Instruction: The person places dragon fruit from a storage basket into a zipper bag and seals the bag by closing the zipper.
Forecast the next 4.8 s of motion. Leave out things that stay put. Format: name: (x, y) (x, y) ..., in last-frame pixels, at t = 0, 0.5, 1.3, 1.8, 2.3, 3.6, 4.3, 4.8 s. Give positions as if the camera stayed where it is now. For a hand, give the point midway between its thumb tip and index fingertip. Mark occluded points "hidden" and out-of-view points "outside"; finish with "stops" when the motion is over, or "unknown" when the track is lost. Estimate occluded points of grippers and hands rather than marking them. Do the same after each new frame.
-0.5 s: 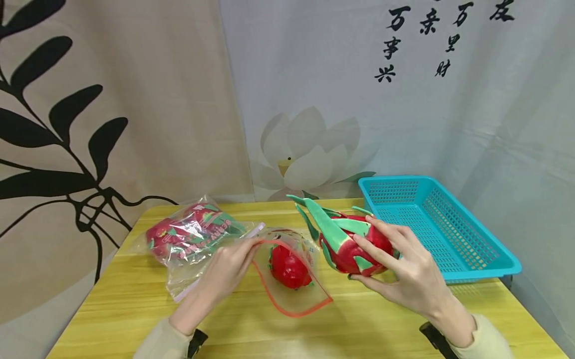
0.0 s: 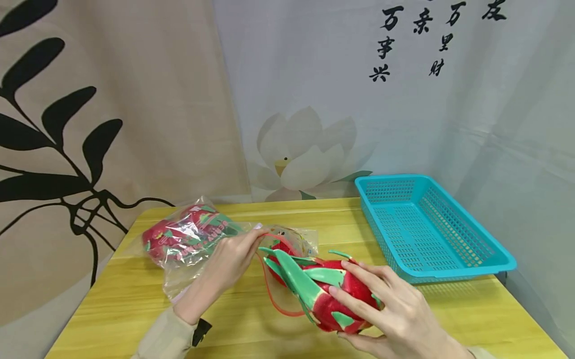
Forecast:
dragon fruit: (337, 295) (317, 305) (333, 266) (303, 264) (299, 268) (303, 274) (300, 271) (297, 252)
clear bag with red zipper: (286, 253) (289, 253) (285, 257) (288, 246) (294, 242) (293, 240) (291, 239) (281, 252)
left hand: (261, 235) (259, 236) (256, 230) (269, 224) (272, 223) (262, 222) stops
right hand: (327, 310) (306, 317) (320, 273) (294, 278) (282, 295) (291, 314) (290, 308) (285, 272)

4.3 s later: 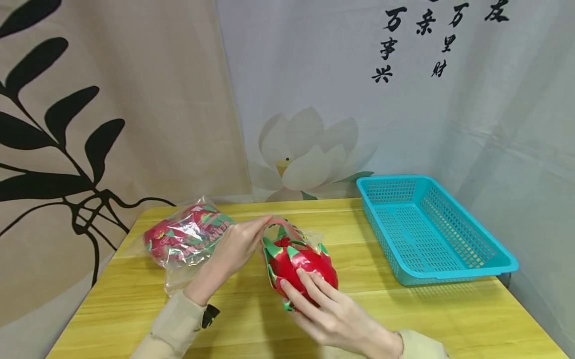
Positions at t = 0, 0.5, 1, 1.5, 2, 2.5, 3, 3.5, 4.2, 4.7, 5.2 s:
dragon fruit: (303, 271) (299, 253) (296, 256) (295, 260) (292, 247) (285, 238) (286, 237) (284, 232) (282, 225) (284, 226) (279, 224)
clear bag with red zipper: (293, 239) (283, 252) (287, 246) (290, 243) (293, 249) (289, 243) (286, 242) (285, 236) (282, 231) (281, 230) (276, 231)
left hand: (265, 223) (263, 225) (263, 226) (265, 221) (264, 222) (262, 215) (261, 214) (255, 217) (255, 207) (257, 204) (252, 198)
right hand: (292, 308) (288, 272) (284, 287) (284, 294) (278, 273) (267, 259) (275, 253) (274, 248) (274, 241) stops

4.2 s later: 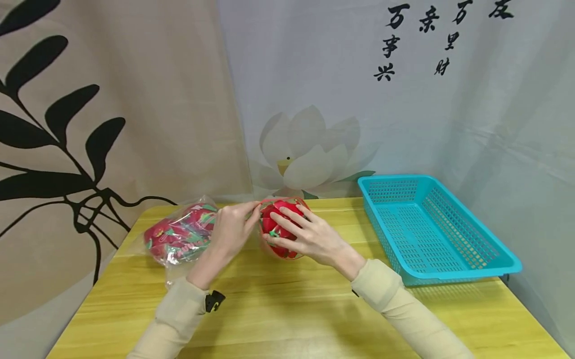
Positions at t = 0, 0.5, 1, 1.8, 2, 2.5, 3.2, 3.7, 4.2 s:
dragon fruit: (283, 224) (285, 225) (279, 224) (278, 222) (275, 223) (271, 225) (273, 219) (283, 209) (278, 214)
clear bag with red zipper: (282, 230) (281, 229) (276, 231) (272, 235) (271, 236) (268, 238) (270, 232) (278, 225) (274, 235)
left hand: (255, 206) (257, 203) (253, 198) (255, 196) (254, 196) (251, 198) (253, 190) (263, 183) (259, 187)
right hand: (275, 241) (276, 245) (276, 241) (270, 235) (268, 238) (261, 247) (271, 228) (284, 218) (273, 228)

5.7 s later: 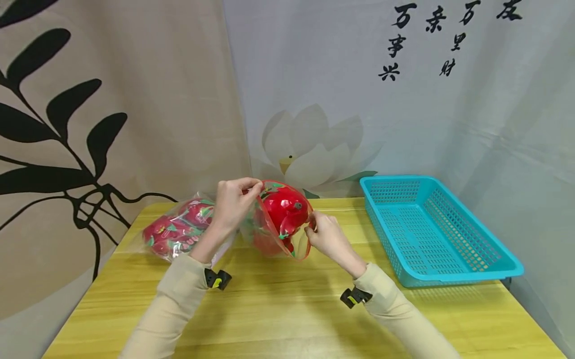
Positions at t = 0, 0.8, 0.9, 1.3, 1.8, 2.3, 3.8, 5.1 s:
dragon fruit: (286, 210) (288, 191) (289, 191) (289, 194) (286, 201) (277, 221) (287, 222) (287, 218)
clear bag with red zipper: (278, 221) (300, 208) (301, 206) (305, 204) (303, 208) (287, 233) (302, 225) (299, 228)
dragon fruit: (268, 239) (317, 223) (317, 222) (322, 223) (320, 222) (294, 250) hidden (308, 239)
left hand: (258, 184) (252, 177) (253, 176) (256, 182) (255, 185) (261, 191) (264, 199) (267, 197)
right hand: (301, 227) (343, 165) (347, 163) (345, 163) (342, 173) (317, 210) (288, 242) (319, 256)

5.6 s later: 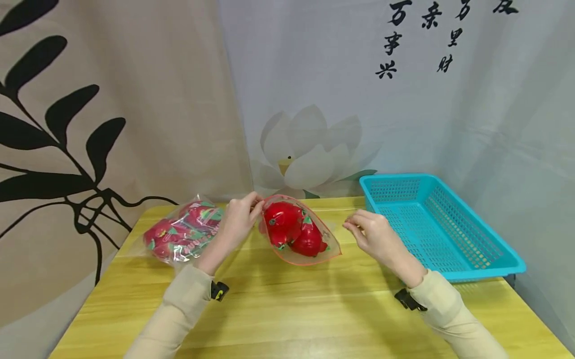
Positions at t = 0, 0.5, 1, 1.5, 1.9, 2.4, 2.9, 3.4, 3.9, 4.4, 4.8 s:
dragon fruit: (282, 222) (278, 224) (285, 218) (287, 205) (287, 212) (286, 208) (283, 196) (281, 199) (285, 208) (306, 226) (306, 248)
clear bag with red zipper: (298, 230) (295, 236) (302, 220) (306, 213) (307, 208) (308, 211) (303, 202) (300, 199) (304, 206) (317, 225) (311, 239)
dragon fruit: (308, 239) (304, 239) (315, 223) (325, 228) (332, 226) (329, 224) (323, 208) (317, 206) (324, 214) (334, 223) (332, 233)
left hand: (259, 204) (255, 205) (257, 218) (254, 191) (263, 191) (251, 182) (246, 172) (251, 181) (256, 197) (281, 231) (285, 258)
right hand: (337, 230) (317, 267) (342, 218) (353, 180) (349, 180) (358, 167) (351, 160) (341, 171) (347, 183) (362, 215) (357, 233)

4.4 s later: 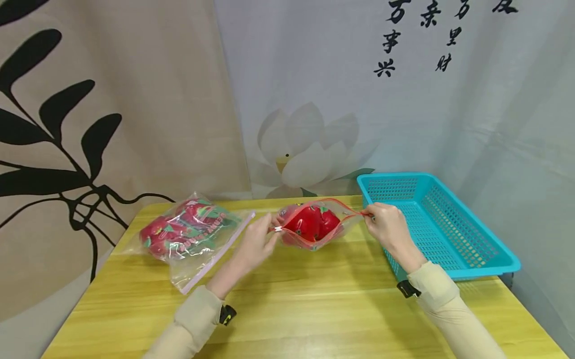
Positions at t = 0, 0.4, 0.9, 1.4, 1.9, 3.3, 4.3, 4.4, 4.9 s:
dragon fruit: (303, 224) (302, 247) (304, 256) (305, 258) (300, 250) (281, 234) (275, 229) stops
clear bag with red zipper: (314, 223) (308, 238) (304, 241) (313, 238) (312, 235) (301, 226) stops
dragon fruit: (328, 223) (324, 233) (320, 231) (311, 225) stops
left hand: (277, 230) (281, 257) (293, 267) (288, 271) (285, 259) (271, 253) (261, 248) (260, 248) (255, 242)
right hand: (358, 214) (353, 232) (350, 232) (316, 263) (299, 263) (285, 251) (266, 248) (266, 248) (267, 242)

